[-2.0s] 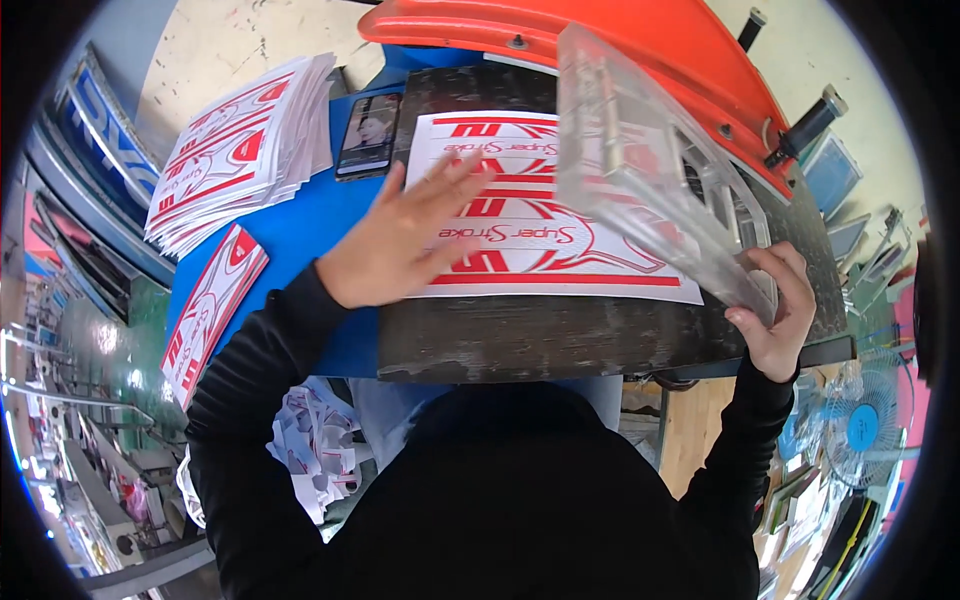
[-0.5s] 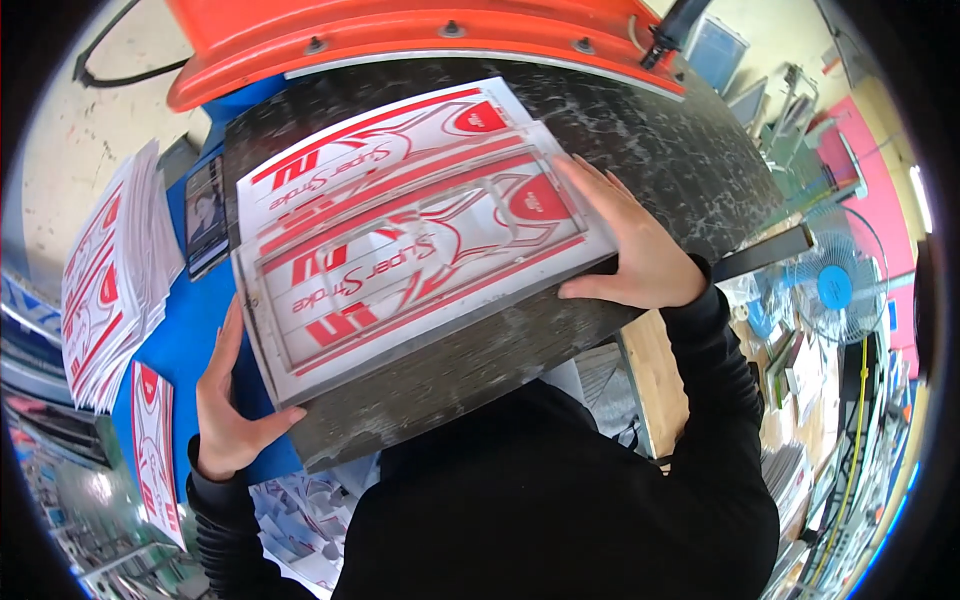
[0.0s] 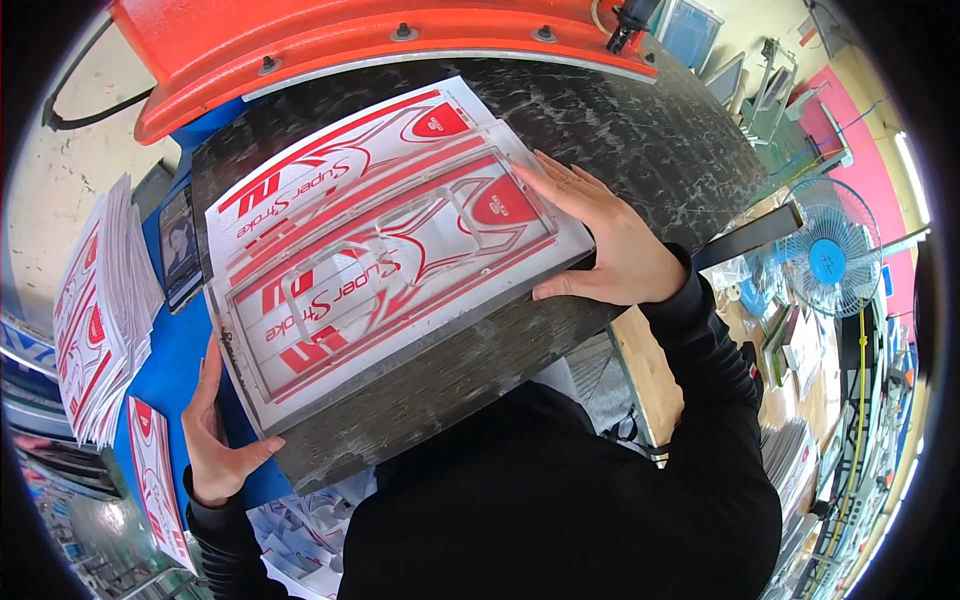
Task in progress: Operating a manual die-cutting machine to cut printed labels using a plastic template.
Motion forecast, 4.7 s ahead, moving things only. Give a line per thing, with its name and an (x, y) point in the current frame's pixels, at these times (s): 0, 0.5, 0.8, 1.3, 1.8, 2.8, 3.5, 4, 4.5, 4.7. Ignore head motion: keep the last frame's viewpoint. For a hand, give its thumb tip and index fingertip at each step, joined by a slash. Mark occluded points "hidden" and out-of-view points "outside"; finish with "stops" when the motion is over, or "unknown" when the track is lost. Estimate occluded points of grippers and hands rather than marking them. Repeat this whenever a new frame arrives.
clear plastic cutting template: (393, 267) (393, 265) (393, 269) (372, 282) (365, 290) (364, 284) (305, 334) stops
orange press swing arm: (382, 30) (382, 30) (382, 30) (382, 30) (382, 30) (382, 30) (382, 30) outside (240, 94) (180, 176)

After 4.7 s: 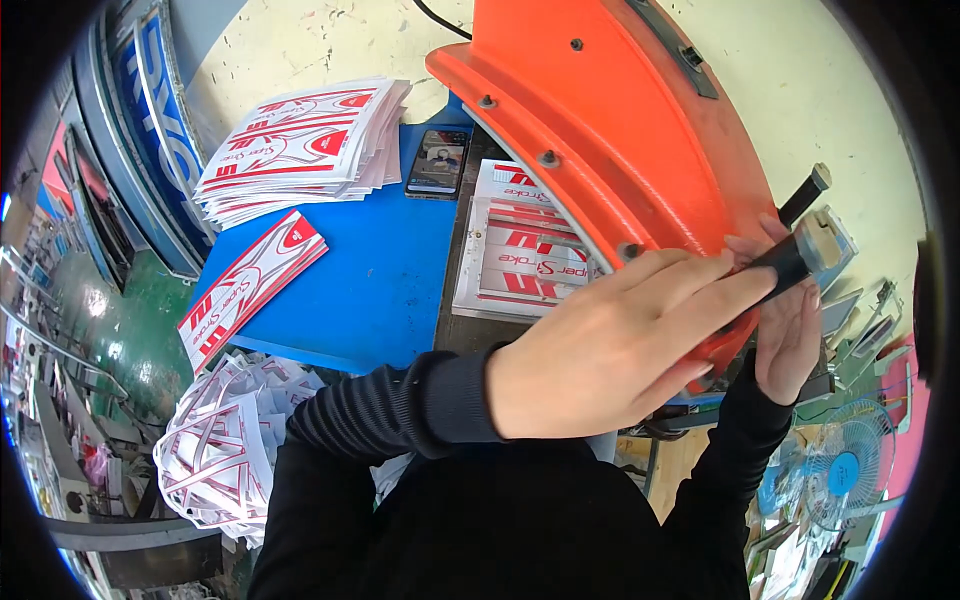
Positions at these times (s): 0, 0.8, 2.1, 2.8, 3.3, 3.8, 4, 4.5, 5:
clear plastic cutting template: (533, 258) (533, 258) (533, 258) (533, 258) (533, 258) (586, 246) (583, 244) (586, 223) (755, 208)
orange press swing arm: (630, 150) (610, 218) (629, 140) (631, 96) stops
red and white printed label sheet: (525, 229) (525, 229) (525, 229) (525, 229) (525, 229) (525, 229) (525, 229) (525, 229) (586, 251)
left hand: (696, 359)/(761, 277) (488, 240)/(468, 154) (475, 348)/(453, 225) (478, 338)/(458, 245) (478, 339)/(461, 243) (479, 325)/(467, 226) (480, 322)/(466, 226) (487, 331)/(467, 216) (517, 270)/(516, 217)
right hand: (799, 280)/(790, 226) (798, 216)/(828, 211) (831, 250)/(812, 199) (810, 183)/(808, 199) (759, 217)/(785, 199) (610, 345)/(635, 296) (610, 344)/(641, 295) (621, 327)/(652, 280) (751, 314)/(725, 275)

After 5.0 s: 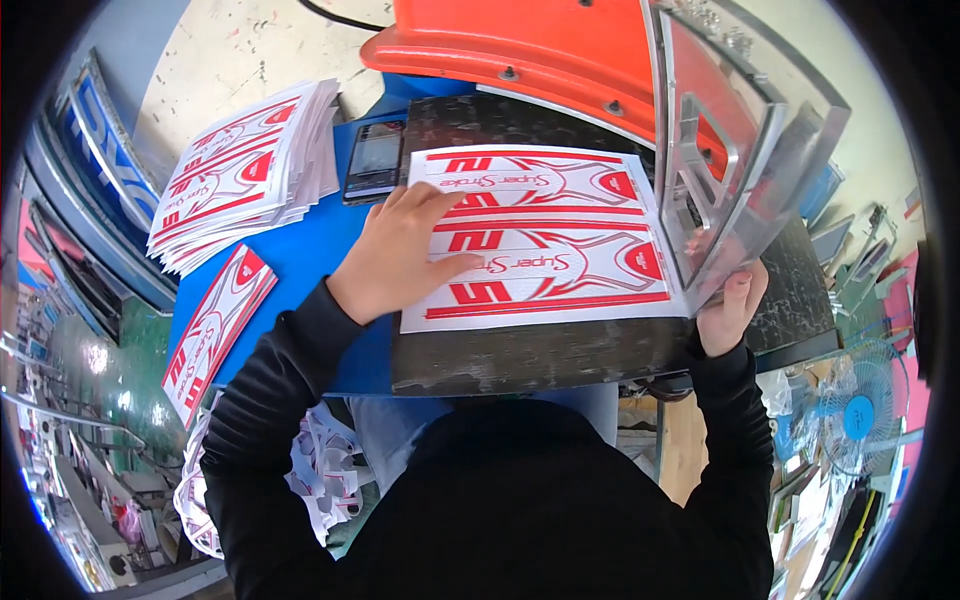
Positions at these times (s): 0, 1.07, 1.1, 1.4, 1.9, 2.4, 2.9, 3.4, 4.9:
clear plastic cutting template: (730, 157) (739, 174) (737, 175) (741, 167) (752, 144) (606, 147) (541, 219) (529, 232) (539, 244)
red and white printed label sheet: (543, 228) (531, 228) (531, 228) (531, 228) (542, 228) (548, 278) (545, 290) stops
red and white cut label: (543, 265) (198, 293) (201, 315) (205, 330) stops
left hand: (470, 263)/(459, 205) (133, 337)/(140, 328) (136, 353)/(143, 346) (179, 343)/(154, 315) (529, 267)/(528, 195) (487, 314)/(478, 220) (433, 312)/(404, 207) (430, 316)/(404, 208) (406, 317)/(394, 215)
right hand: (740, 278)/(705, 231) (790, 283)/(737, 228) (790, 283)/(738, 228) (785, 287)/(734, 230) (772, 299)/(735, 237) (664, 260)/(695, 206) (587, 293)/(609, 233) (600, 302)/(607, 211) (640, 298)/(656, 204)

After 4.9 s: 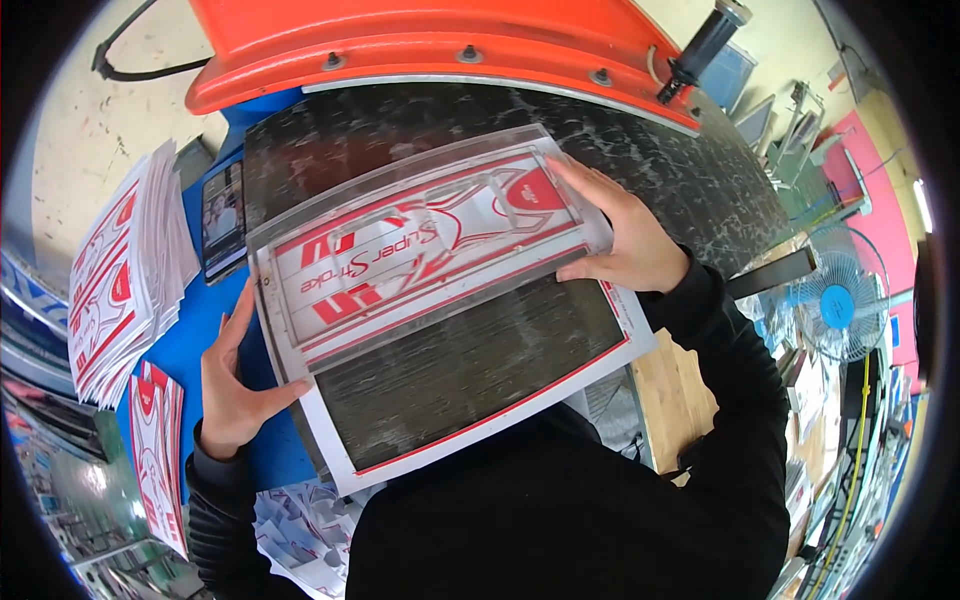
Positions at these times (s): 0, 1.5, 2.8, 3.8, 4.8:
orange press swing arm: (450, 37) (450, 37) (450, 37) (450, 37) (488, 40)

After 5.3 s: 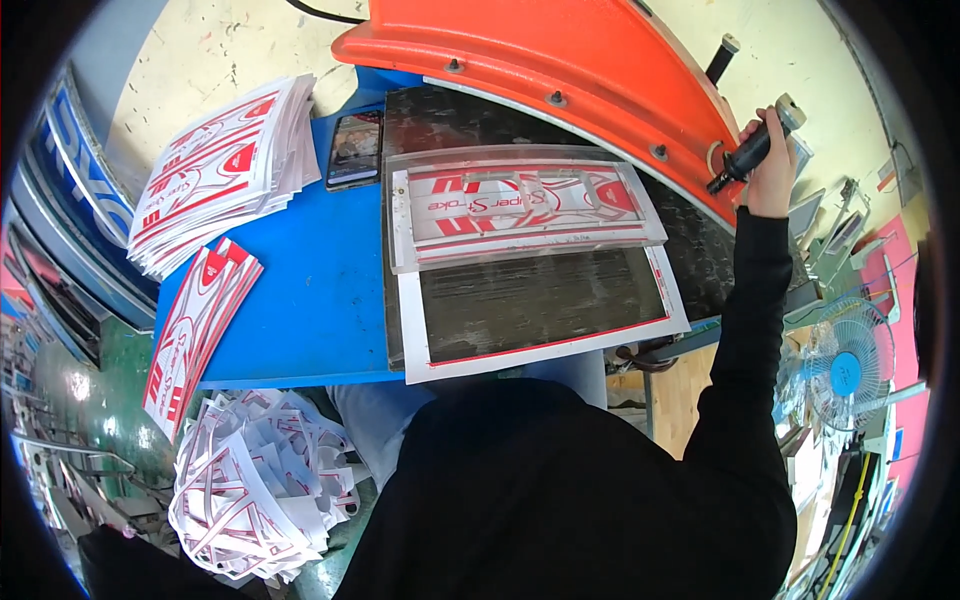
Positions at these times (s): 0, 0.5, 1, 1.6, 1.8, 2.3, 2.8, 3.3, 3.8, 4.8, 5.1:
orange press swing arm: (562, 57) (521, 55) (522, 91) (508, 139) (506, 139) (498, 121) (535, 112) (540, 60) (542, 37) (551, 32) (549, 29)
right hand: (761, 99)/(749, 100) (751, 195)/(738, 138) (762, 113)/(801, 90) (747, 123)/(779, 106) (744, 128)/(776, 112) (764, 128)/(787, 111) (772, 110)/(779, 94) (811, 143)/(749, 102) (782, 96)/(744, 82) (777, 86)/(741, 73) (776, 86)/(743, 72)

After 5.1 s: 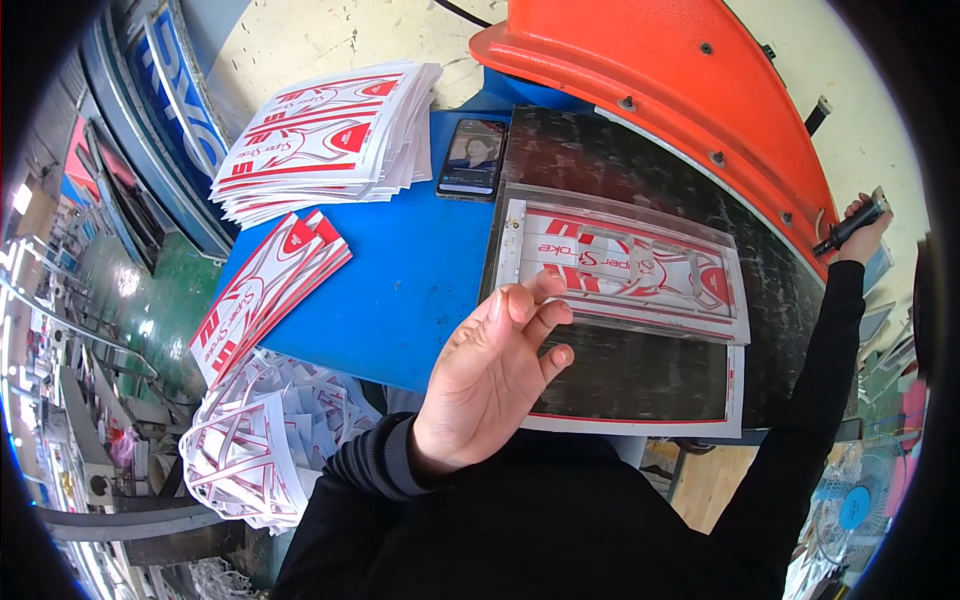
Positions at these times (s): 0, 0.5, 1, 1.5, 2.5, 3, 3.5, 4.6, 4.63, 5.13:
clear plastic cutting template: (630, 265) (630, 265) (629, 256) (746, 182) (841, 246) (823, 215) (798, 214) (813, 306) stops
red and white printed label sheet: (627, 322) (627, 322) (623, 319) (618, 320) (618, 320) (618, 320) (618, 320) (251, 430) (248, 433) (266, 443)
red and white cut label: hidden hidden hidden (630, 272) (663, 298) (404, 127) (259, 289) stops
left hand: (487, 289)/(507, 332) (506, 369)/(493, 352) (493, 379)/(511, 346) (507, 358)/(525, 319) (598, 316)/(611, 312) (312, 185)/(325, 180) (207, 303)/(199, 281) (166, 458)/(151, 428) (166, 467)/(152, 440) (178, 311)/(164, 287)
right hand: (884, 212)/(859, 188) (684, 314)/(699, 273) (664, 325)/(682, 273) (757, 295)/(749, 255) (813, 311)/(782, 261) (819, 312)/(787, 260) (823, 306)/(794, 257) (846, 337)/(835, 303) (837, 333)/(840, 308) (853, 356)/(832, 308)

